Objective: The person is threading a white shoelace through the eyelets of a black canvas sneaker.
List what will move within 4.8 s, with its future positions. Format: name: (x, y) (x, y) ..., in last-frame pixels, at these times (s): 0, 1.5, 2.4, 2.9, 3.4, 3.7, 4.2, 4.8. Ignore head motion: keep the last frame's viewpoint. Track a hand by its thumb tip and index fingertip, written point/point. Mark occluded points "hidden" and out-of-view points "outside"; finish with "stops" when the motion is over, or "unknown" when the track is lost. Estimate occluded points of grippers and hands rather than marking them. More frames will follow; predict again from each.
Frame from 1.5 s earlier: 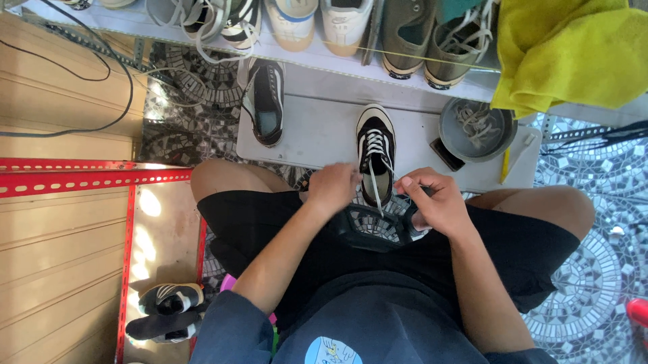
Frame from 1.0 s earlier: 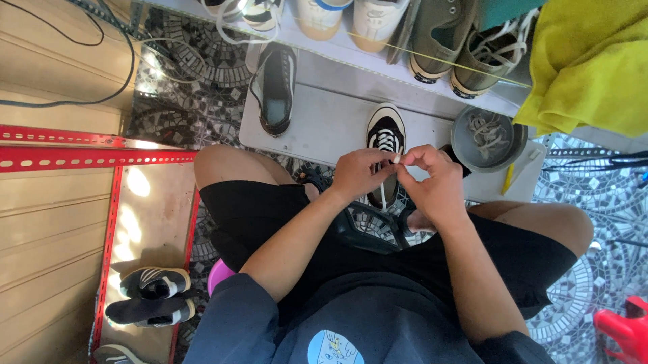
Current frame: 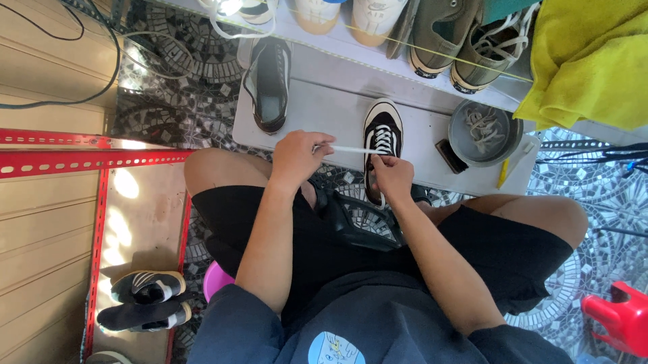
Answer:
white shoelace: (377, 148) (384, 143) stops
left hand: (329, 147)/(334, 142) (328, 154)/(330, 152) (368, 145)/(370, 134) (365, 153)/(364, 149) (372, 149)/(366, 147) (375, 150)/(369, 149) (378, 154)/(373, 152) (377, 154)/(372, 153)
right hand: (373, 158)/(375, 161) (388, 155)/(386, 156) (391, 145)/(380, 161) (401, 140)/(383, 158) (400, 142)/(383, 158) (399, 142)/(382, 158) (389, 157)/(382, 160) (385, 161)/(384, 159)

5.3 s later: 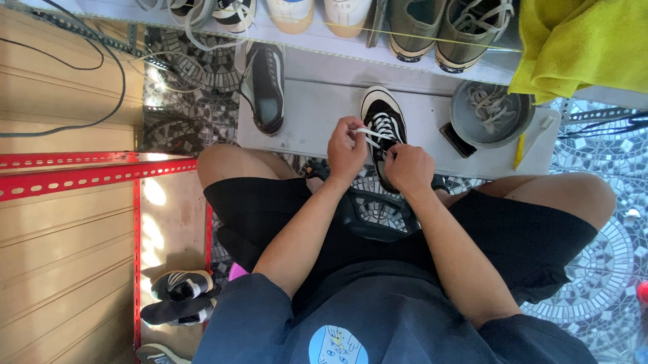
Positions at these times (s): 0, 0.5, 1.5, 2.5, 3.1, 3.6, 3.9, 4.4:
white shoelace: (381, 130) (385, 136) (389, 141) (384, 131) stops
left hand: (361, 128)/(361, 124) (379, 139)/(379, 131) (391, 154)/(381, 139) (369, 152)/(367, 123) (369, 146)/(380, 113) (363, 146)/(379, 115) (370, 150)/(378, 118) (373, 153)/(368, 155)
right hand: (391, 153)/(392, 153) (414, 163)/(417, 163) (471, 179)/(475, 192) (394, 150)/(399, 141) (393, 151)/(398, 135) (403, 147)/(404, 133) (398, 153)/(405, 133) (390, 161)/(392, 161)

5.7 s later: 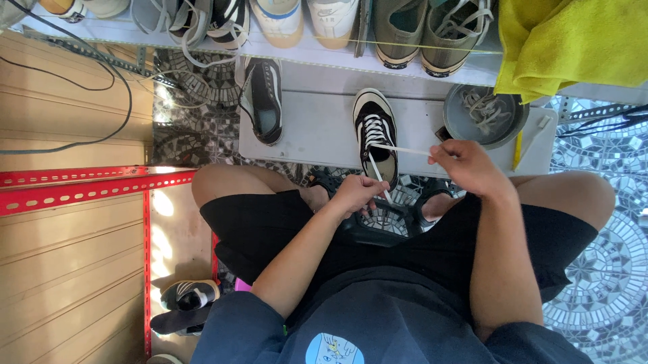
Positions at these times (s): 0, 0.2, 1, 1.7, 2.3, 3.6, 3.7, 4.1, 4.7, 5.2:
white shoelace: (376, 140) (378, 139) (381, 140) (393, 140) (385, 132) stops
left hand: (388, 183)/(386, 192) (391, 188)/(388, 197) (384, 177)/(378, 195) (391, 142)/(387, 138) (383, 132)/(386, 153) (380, 132)/(380, 153) (381, 132)/(380, 152) (385, 132)/(384, 153) (395, 139)/(393, 155) (393, 139)/(386, 154)
right hand: (435, 150)/(432, 162) (455, 146)/(451, 159) (458, 168)/(458, 176) (459, 140)/(453, 153) (430, 136)/(431, 151) (393, 135)/(395, 130) (394, 136)/(397, 131) (392, 137)/(395, 132) (388, 143)/(389, 140) (386, 142)/(386, 148)

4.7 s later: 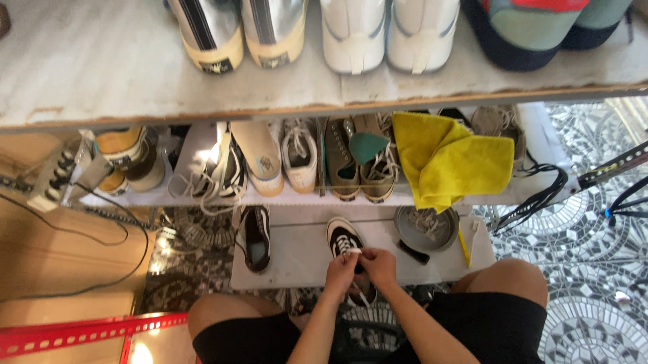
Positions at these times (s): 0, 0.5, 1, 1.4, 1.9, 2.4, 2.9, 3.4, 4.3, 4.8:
left hand: (358, 248)/(361, 262) (357, 250)/(356, 263) (359, 250)/(355, 267) (352, 260)/(353, 264) (352, 257)/(346, 255) (352, 252)/(348, 253) (346, 250)/(345, 245) (350, 245)/(349, 238) (355, 245)/(354, 241) (358, 244)/(358, 240)

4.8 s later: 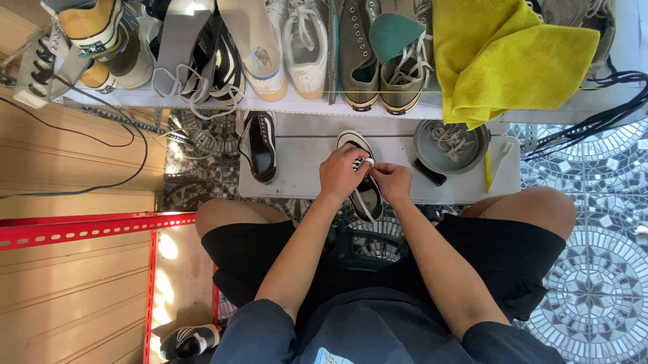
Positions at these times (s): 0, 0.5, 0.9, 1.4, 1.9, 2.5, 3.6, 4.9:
left hand: (368, 161)/(367, 157) (363, 164)/(356, 167) (364, 167)/(358, 171) (367, 167)/(358, 171) (362, 182)/(356, 179) (363, 179)/(356, 182) (345, 192)/(340, 197) (353, 192)/(338, 183)
right hand: (367, 167)/(373, 167) (367, 175)/(369, 172) (369, 179)/(363, 156) (374, 161)/(368, 160) (374, 160)/(367, 157) (377, 159)/(367, 156) (371, 167)/(367, 154) (366, 183)/(371, 168)

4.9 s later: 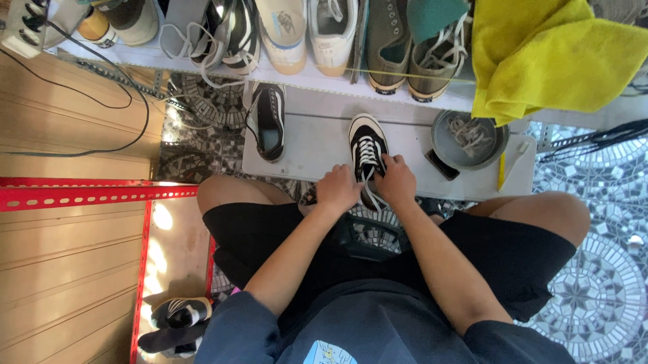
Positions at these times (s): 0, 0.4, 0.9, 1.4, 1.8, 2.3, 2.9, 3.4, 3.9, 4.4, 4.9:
black canvas sneaker with white toe cap: (369, 160) (373, 158) (371, 154) (372, 154) (372, 155) (375, 161) (383, 162) (381, 167) (383, 172) (382, 174) (377, 180)
white shoelace: (367, 155) (367, 155) (367, 155) (371, 152) (370, 152) (371, 158) (377, 164) (372, 169) (376, 175) stops
left hand: (364, 182)/(348, 171) (356, 171)/(354, 157) (363, 173)/(352, 168) (358, 177)/(354, 172) (355, 175)/(359, 140) (364, 177)/(363, 133) (364, 168)/(351, 141) (348, 158)/(342, 155) (350, 157)/(346, 154) (345, 157)/(343, 156) (352, 156)/(347, 155)
right hand: (376, 173)/(383, 158) (392, 169)/(391, 155) (384, 173)/(389, 165) (367, 179)/(373, 183) (372, 173)/(378, 177) (396, 172)/(398, 184) (420, 189)/(434, 184) (383, 180)/(392, 175) (402, 175)/(406, 180) (386, 166)/(386, 169) (382, 170)/(380, 178)

